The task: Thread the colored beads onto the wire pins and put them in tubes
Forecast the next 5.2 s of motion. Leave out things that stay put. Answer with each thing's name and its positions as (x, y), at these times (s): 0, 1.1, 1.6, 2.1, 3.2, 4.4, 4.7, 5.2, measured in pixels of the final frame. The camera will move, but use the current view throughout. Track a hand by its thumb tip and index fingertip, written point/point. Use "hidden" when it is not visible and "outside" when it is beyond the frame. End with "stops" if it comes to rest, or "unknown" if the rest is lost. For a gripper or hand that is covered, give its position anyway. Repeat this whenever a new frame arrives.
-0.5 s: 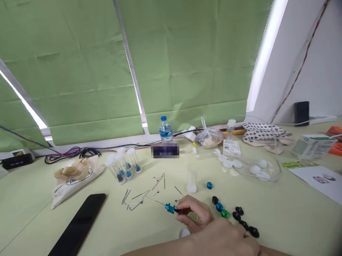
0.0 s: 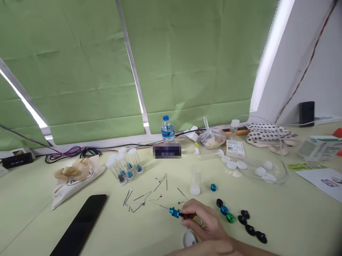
left hand: (255, 239)/(266, 247) (175, 215)/(173, 215) unknown
right hand: (183, 223)/(180, 217) (183, 221)/(179, 206) unknown

